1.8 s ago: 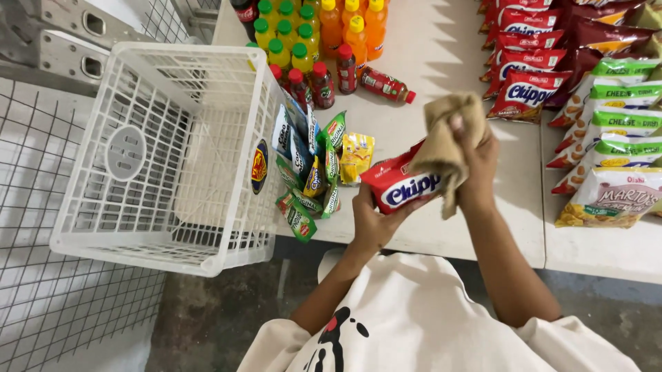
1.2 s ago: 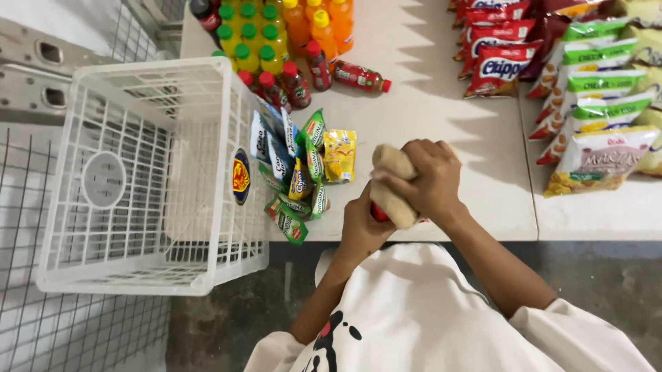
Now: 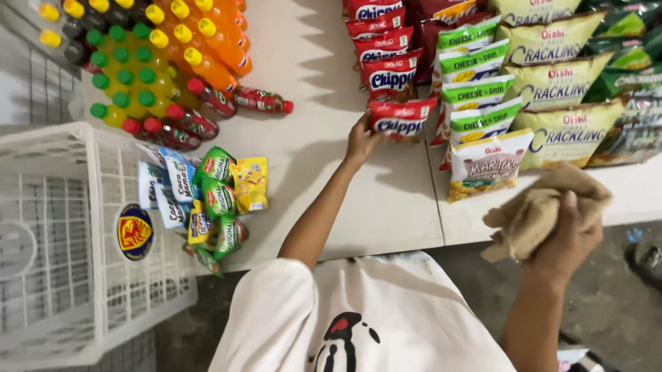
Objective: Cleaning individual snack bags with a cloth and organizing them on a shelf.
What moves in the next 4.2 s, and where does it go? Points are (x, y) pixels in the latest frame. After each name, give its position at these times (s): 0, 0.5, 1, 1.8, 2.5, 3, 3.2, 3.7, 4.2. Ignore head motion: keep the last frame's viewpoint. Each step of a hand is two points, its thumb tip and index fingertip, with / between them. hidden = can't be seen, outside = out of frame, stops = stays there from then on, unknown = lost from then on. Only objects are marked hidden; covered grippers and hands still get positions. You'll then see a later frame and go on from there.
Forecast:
tan cloth: (543, 212) (572, 199) (562, 213) (462, 207) (327, 150) (327, 170) (355, 172) (363, 210) (353, 211)
red Chippy snack bag: (400, 121) (400, 111) (388, 108) stops
small red-capped bottle: (261, 100) (261, 100) (261, 109) (233, 110) (226, 108) stops
green Del Monte sauce pouch: (215, 165) (215, 165) (215, 165) (215, 165) (234, 150) (301, 166) (334, 187) (319, 169) (303, 177)
left hand: (390, 133)/(380, 112) (386, 119)/(361, 103) (279, 110)/(280, 102) (244, 117)/(213, 110) (222, 145)/(225, 139) (314, 185)/(324, 176) (335, 189)/(346, 183) (314, 186)/(313, 168) (302, 178)/(307, 173)
right hand: (567, 198)/(570, 189) (604, 183)/(596, 174) (597, 188)/(568, 188) (487, 189)/(474, 181) (344, 148)/(328, 133) (324, 177)/(335, 145) (337, 177)/(352, 140) (356, 184)/(361, 171) (376, 202)/(380, 189)

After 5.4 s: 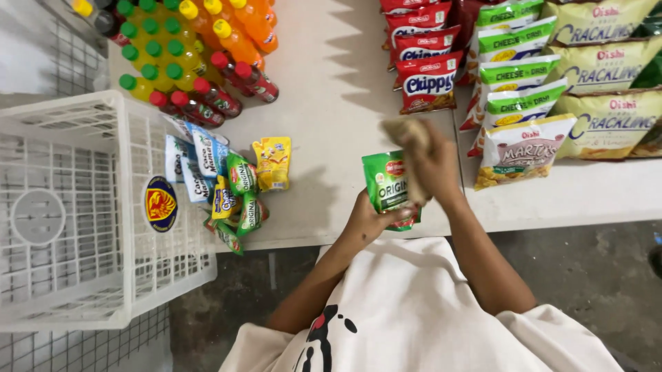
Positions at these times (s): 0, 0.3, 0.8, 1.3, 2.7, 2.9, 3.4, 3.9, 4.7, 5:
tan cloth: (412, 153) (458, 209) (449, 202) (455, 198) (391, 174) (340, 189) (367, 175) (382, 171) (405, 178) (417, 212)
green Del Monte sauce pouch: (390, 189) (404, 173) (445, 126) (452, 125) (451, 113) stops
green Del Monte sauce pouch: (250, 215) (250, 215) (250, 215) (250, 215) (302, 195) (329, 162) (350, 177) (359, 191) (364, 202) (354, 192)
left hand: (409, 220)/(398, 193) (408, 169)/(406, 174) (443, 130)/(440, 118) (428, 143)/(428, 134) (283, 197)/(284, 199) (315, 187)/(317, 188) (348, 191)/(347, 197) (352, 197)/(347, 204) (344, 205)/(337, 210) (317, 188)/(317, 186)
right hand: (405, 144)/(407, 128) (434, 188)/(438, 171) (438, 185)/(440, 172) (440, 181)/(445, 168) (387, 161)/(405, 148) (336, 222)/(338, 174) (356, 181)/(358, 144) (382, 175)/(377, 148) (378, 191)/(375, 151) (400, 185)/(386, 169)

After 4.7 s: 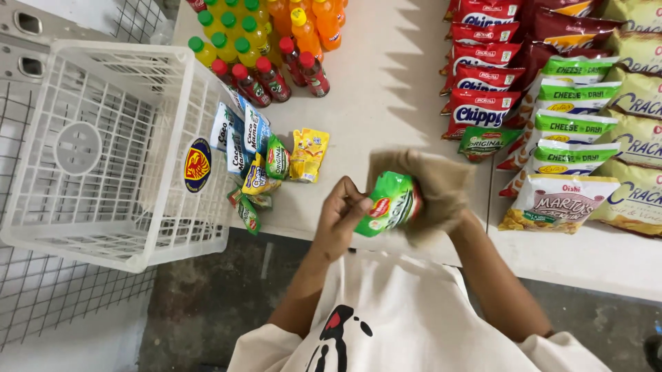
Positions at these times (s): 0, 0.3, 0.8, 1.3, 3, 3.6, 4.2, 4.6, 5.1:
tan cloth: (429, 191) (435, 225) (428, 187) (396, 193) (420, 177) (413, 189) (414, 198) (426, 185) (415, 190)
green Del Monte sauce pouch: (389, 203) (379, 191) (370, 171) (365, 159) (403, 239) (394, 182) (393, 177) (387, 192) (388, 171)
left hand: (368, 201)/(359, 204) (344, 179)/(342, 178) (348, 160)/(373, 156) (360, 158)/(379, 146) (405, 247)/(409, 229) (386, 200)/(400, 189) (365, 197)/(391, 199) (369, 190)/(392, 212) (369, 186)/(397, 212)
right hand: (398, 198)/(408, 158) (426, 196)/(413, 178) (425, 169)/(431, 176) (376, 224)/(372, 196) (397, 231)/(386, 196) (413, 216)/(416, 175) (392, 227)/(394, 188) (412, 212)/(416, 171) (390, 220)/(392, 191)

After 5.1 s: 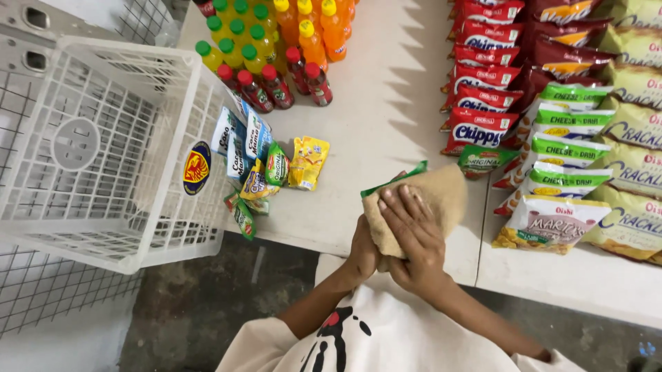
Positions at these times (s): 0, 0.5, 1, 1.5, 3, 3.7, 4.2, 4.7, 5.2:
tan cloth: (416, 207) (412, 203) (428, 239) (403, 237) (400, 211) (409, 197) (401, 203) (393, 218) (390, 219)
green Del Monte sauce pouch: (391, 187) (381, 205) (386, 200) (367, 177) (386, 177) (375, 213) (366, 221) (366, 183) (357, 190)
left hand: (371, 200)/(397, 227) (364, 204)/(390, 210) (354, 179)/(374, 176) (324, 178)/(363, 158) (349, 189)/(386, 166) (348, 197)/(358, 182) (357, 208)/(380, 180) (324, 191)/(358, 161) (311, 187)/(338, 162)
right hand: (390, 235)/(394, 206) (404, 207)/(419, 173) (418, 197)/(411, 189) (409, 245)/(392, 224) (383, 224)/(383, 186) (392, 216)/(392, 175) (384, 229)/(379, 187) (385, 242)/(386, 201) (387, 224)/(391, 184)

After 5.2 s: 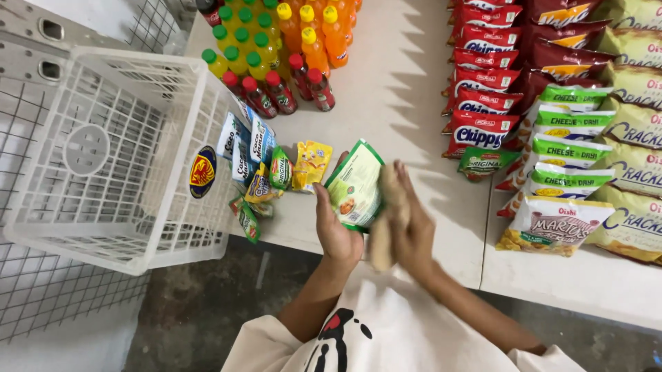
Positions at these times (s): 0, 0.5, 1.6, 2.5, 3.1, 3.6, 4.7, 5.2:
tan cloth: (389, 215) (429, 239) (465, 264) (412, 232) (442, 179) (417, 178) (392, 195) (394, 203)
green Del Monte sauce pouch: (356, 186) (380, 195) (482, 188) stops
green Del Monte sauce pouch: (280, 168) (280, 168) (280, 168) (273, 166) (346, 169) (375, 183) (363, 201) (370, 179)
left hand: (311, 184)/(338, 160) (329, 179)/(359, 162) (487, 183)/(492, 176) (274, 173)/(265, 170) (326, 152)/(325, 165) (397, 203)/(381, 152) (337, 211)/(365, 169) (388, 224)/(388, 167)
right hand: (386, 220)/(390, 181) (399, 216)/(396, 184) (460, 250)/(469, 231) (414, 222)/(434, 185) (434, 198)/(479, 152) (413, 181)/(414, 176) (388, 219)/(394, 169) (391, 245)/(372, 213)

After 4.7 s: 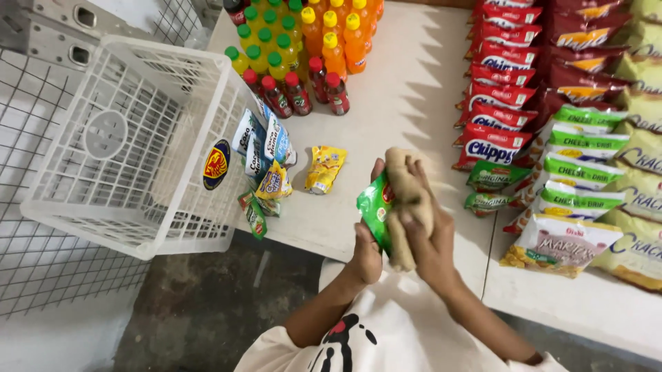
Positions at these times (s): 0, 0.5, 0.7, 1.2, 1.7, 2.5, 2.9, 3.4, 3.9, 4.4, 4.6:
tan cloth: (407, 207) (407, 215) (397, 225) (408, 212) (414, 191) (428, 231) (396, 226) (413, 187) (419, 185) (406, 215) (417, 195)
green Del Monte sauce pouch: (376, 210) (387, 189) (396, 180) (380, 211) (377, 209) (382, 203) (372, 157) (389, 175) (386, 193) (407, 170) (391, 202)
left hand: (352, 217)/(381, 179) (403, 233)/(406, 179) (370, 185)/(409, 171) (372, 244)/(378, 172) (350, 224)/(370, 189) (353, 195)/(371, 166) (355, 185)/(363, 158) (370, 191)/(398, 184) (367, 199)/(397, 201) (370, 202)/(394, 222) (375, 209)/(394, 227)
right hand: (401, 230)/(410, 181) (402, 256)/(384, 223) (394, 270)/(389, 217) (402, 231)/(394, 209) (400, 226)/(419, 175) (423, 214)/(420, 196) (406, 254)/(408, 212) (399, 217)/(411, 172) (403, 210)/(430, 165) (383, 244)/(396, 193) (413, 203)/(437, 159)

